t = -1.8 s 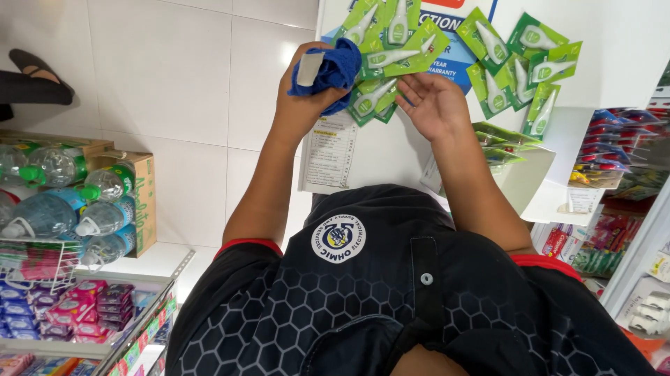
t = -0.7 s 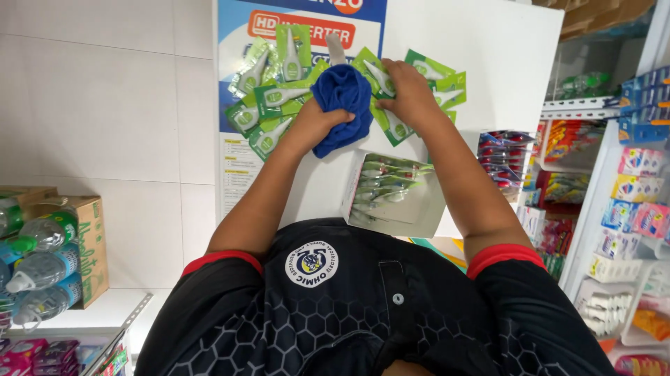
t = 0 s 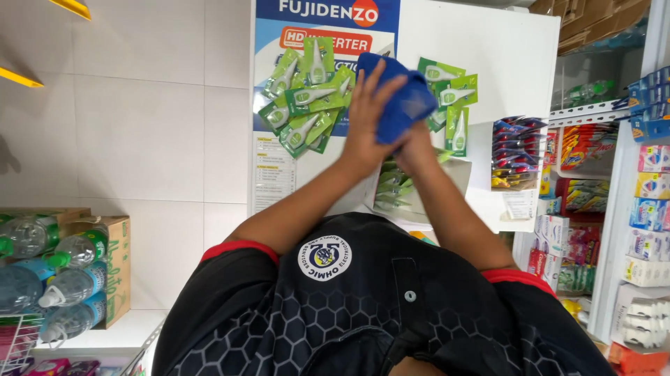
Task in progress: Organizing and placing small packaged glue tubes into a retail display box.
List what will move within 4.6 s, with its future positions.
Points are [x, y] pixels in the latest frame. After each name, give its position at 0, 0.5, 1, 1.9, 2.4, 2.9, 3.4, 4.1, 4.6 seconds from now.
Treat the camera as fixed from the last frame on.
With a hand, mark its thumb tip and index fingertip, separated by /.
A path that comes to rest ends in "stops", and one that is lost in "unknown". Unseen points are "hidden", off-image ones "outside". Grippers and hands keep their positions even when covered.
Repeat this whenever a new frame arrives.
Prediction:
blue cleaning cloth: [400, 96] [368, 93] [336, 92] [341, 106] [275, 116] [335, 102] [334, 99] [373, 92] [340, 85]
green glue tube pack: [391, 100] [394, 132] [381, 131] [361, 142] [325, 129] stops
green glue tube pack: [405, 113] [405, 113] [405, 113] [405, 113] [404, 106] [403, 102] [415, 84] [395, 104] [376, 124]
left hand: [415, 140]/[405, 78] [391, 112]/[377, 86] [351, 99]/[322, 69] [339, 116]/[331, 73] [285, 115]/[274, 100] [351, 109]/[336, 73] [361, 104]/[328, 63] [403, 100]/[374, 38] [375, 91]/[374, 75]
right hand: [417, 91]/[398, 88] [370, 153]/[402, 114] [403, 146]/[390, 144] [378, 127]/[377, 118] [342, 97]/[333, 92] [399, 121]/[418, 97] [405, 103]/[417, 87] [389, 126]/[383, 123] [389, 142]/[381, 131]

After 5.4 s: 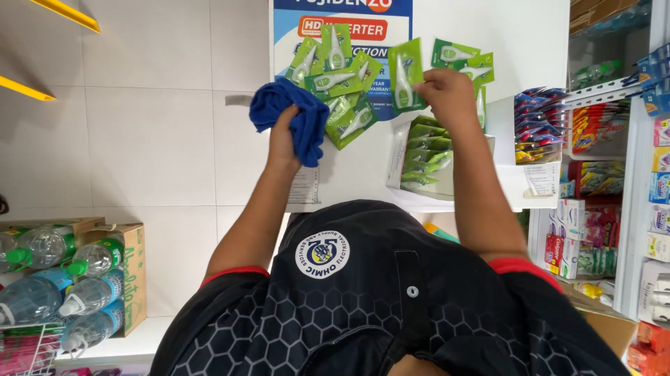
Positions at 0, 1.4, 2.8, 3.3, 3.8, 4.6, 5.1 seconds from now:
blue cleaning cloth: [293, 113] [352, 95] [415, 94] [372, 98] [362, 91] [249, 73] [340, 97]
green glue tube pack: [406, 75] [438, 103] [447, 106] [430, 93] [399, 139] [406, 68] [389, 73]
green glue tube pack: [481, 107] hidden hidden [443, 91] [415, 77] [371, 55] [371, 55]
green glue tube pack: [476, 71] [476, 71] [476, 71] [476, 71] [476, 71] [476, 71] [461, 52]
left hand: [294, 94]/[303, 112] [361, 96]/[354, 91] [437, 110]/[442, 52] [408, 96]/[361, 61] [354, 89]/[363, 79] [252, 62]/[248, 59] [348, 97]/[337, 82]
right hand: [420, 86]/[425, 80] [426, 118]/[460, 89] [442, 113]/[434, 91] [419, 123]/[426, 86] [412, 135]/[404, 134] [421, 67]/[417, 65] [424, 69]/[426, 60]

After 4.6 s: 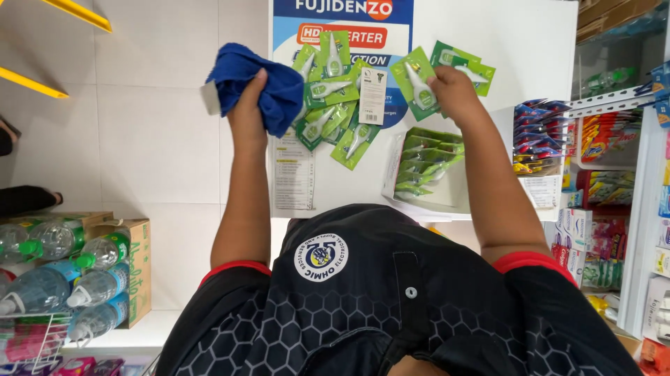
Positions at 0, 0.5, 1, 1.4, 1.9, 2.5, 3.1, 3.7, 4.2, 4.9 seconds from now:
blue cleaning cloth: [256, 86] [349, 109] [388, 94] [378, 79] [458, 105] [392, 88] [397, 126] [349, 114] [329, 93] [390, 66]
green glue tube pack: [417, 84] [402, 85] stops
green glue tube pack: [474, 75] [476, 64] [459, 77] [465, 77] [443, 38] [450, 135] [468, 121] [380, 136] [363, 108] hidden
green glue tube pack: [441, 85] [441, 85] [441, 85] [441, 85] [441, 85] [441, 85] [441, 85] [441, 85] [441, 85] [427, 87]
left hand: [260, 76]/[256, 71] [356, 110]/[346, 94] [413, 92]/[394, 80] [396, 75]/[375, 60] [442, 124]/[490, 73] [409, 111]/[405, 78] [441, 161]/[401, 84] [370, 121]/[359, 115] [350, 105]/[327, 75] [383, 77]/[389, 30]
right hand: [432, 78]/[428, 76] [436, 79]/[438, 69] [458, 97]/[463, 68] [452, 94]/[474, 74] [479, 61]/[453, 46] [454, 113]/[451, 103] [479, 121]/[443, 104] [368, 155]/[382, 114] [454, 91]/[453, 72] [434, 115]/[427, 72]

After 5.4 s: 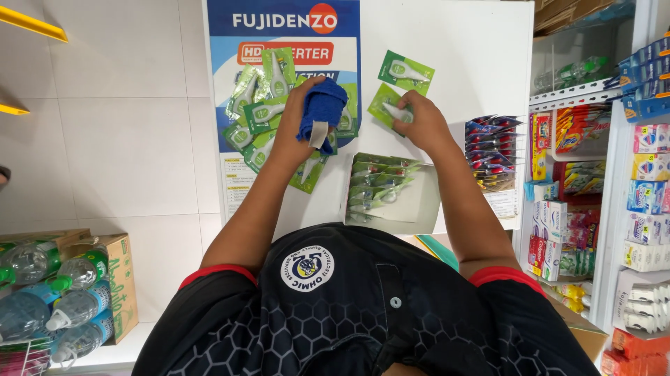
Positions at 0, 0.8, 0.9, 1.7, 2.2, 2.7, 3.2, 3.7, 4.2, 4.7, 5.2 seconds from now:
blue cleaning cloth: [322, 110] [368, 156] [358, 148] [346, 155] [291, 144] [275, 126] [351, 116] [339, 112] [401, 154] [347, 155] [364, 165]
green glue tube pack: [390, 109] [369, 163] [366, 171] [394, 156] [325, 139] [304, 146] [301, 141] [298, 137] stops
green glue tube pack: [406, 73] [406, 73] [406, 73] [406, 73] [406, 73] [406, 73] [411, 72] [409, 88] [403, 124] [395, 176] [437, 199]
left hand: [335, 114]/[324, 74] [391, 146]/[378, 98] [364, 139]/[368, 102] [387, 164]/[366, 132] [321, 147]/[302, 116] [290, 135]/[262, 93] [352, 131]/[346, 81] [341, 126]/[335, 78] [424, 183]/[431, 119] [363, 159]/[359, 121] [352, 150]/[364, 136]
right hand: [396, 126]/[402, 109] [361, 184]/[352, 167] [356, 192]/[350, 177] [408, 163]/[396, 141] [364, 144]/[353, 131] [412, 111]/[397, 108] [418, 95]/[432, 63] [407, 113]/[421, 101] [394, 136]/[381, 127] [446, 183]/[419, 164] [428, 208]/[436, 192]

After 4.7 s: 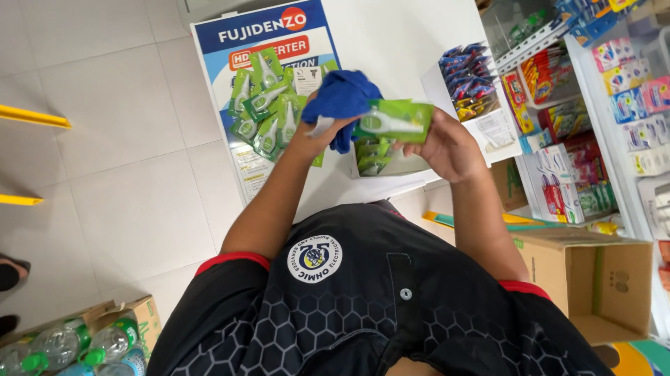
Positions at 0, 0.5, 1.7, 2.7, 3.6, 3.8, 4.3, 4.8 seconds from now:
blue cleaning cloth: [343, 102] [366, 111] [338, 108] stops
green glue tube pack: [326, 122] [326, 122] [326, 122] [326, 122] [326, 122] [326, 122] [326, 122] [281, 115]
green glue tube pack: [288, 118] [288, 118] [322, 148] [370, 155] hidden hidden hidden hidden
green glue tube pack: [393, 122] [442, 125] [449, 145] [412, 140] [338, 161] [337, 163] [344, 173] [344, 173]
left hand: [359, 116]/[346, 87] [347, 113]/[354, 100] [333, 137]/[311, 96] [367, 144]/[367, 141] [326, 136]/[330, 135] [319, 133]/[320, 127] [273, 153]/[261, 134] [266, 122]/[250, 101]
right hand: [441, 114]/[412, 108] [431, 137]/[434, 123] [449, 153]/[436, 137] [423, 141]/[425, 129] [347, 158]/[349, 153] [351, 156]/[353, 151] [391, 150]/[380, 140] [381, 143]/[373, 140]

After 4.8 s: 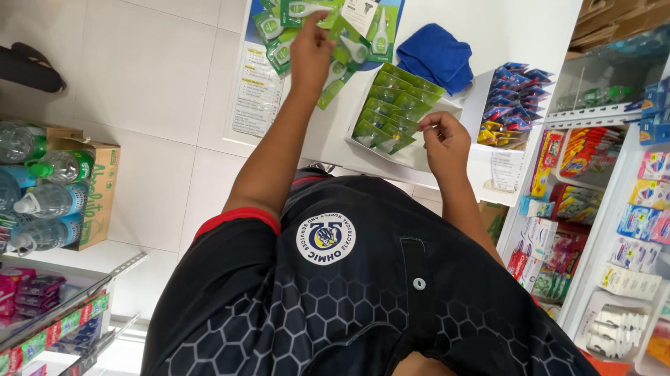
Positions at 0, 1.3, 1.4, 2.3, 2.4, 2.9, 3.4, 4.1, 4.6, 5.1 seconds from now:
green glue tube pack: [304, 9] [304, 9] [304, 9] [304, 9] [304, 9] [304, 9] [304, 9] [304, 9] [323, 14] outside
green glue tube pack: [334, 78] [334, 78] [334, 78] [336, 70] [353, 77] [384, 133] [389, 138] [397, 139] hidden hidden
green glue tube pack: [350, 45] [406, 145] [397, 139] hidden hidden hidden hidden hidden hidden hidden
left hand: [329, 43]/[327, 11] [407, 146]/[411, 135] [399, 112]/[402, 103] [329, 87]/[326, 56] [343, 99]/[343, 49] [361, 121]/[383, 103] [364, 122]/[391, 114] [370, 138]/[399, 125] [312, 33]/[323, 13] [333, 33]/outside
right hand: [428, 131]/[422, 124] [412, 153]/[420, 145] [416, 151]/[424, 142] [401, 143]/[406, 134] [390, 152]/[403, 124] [397, 144]/[405, 119] [394, 141]/[403, 118] [393, 141]/[412, 137] [404, 131]/[413, 129] [354, 108]/[358, 94]

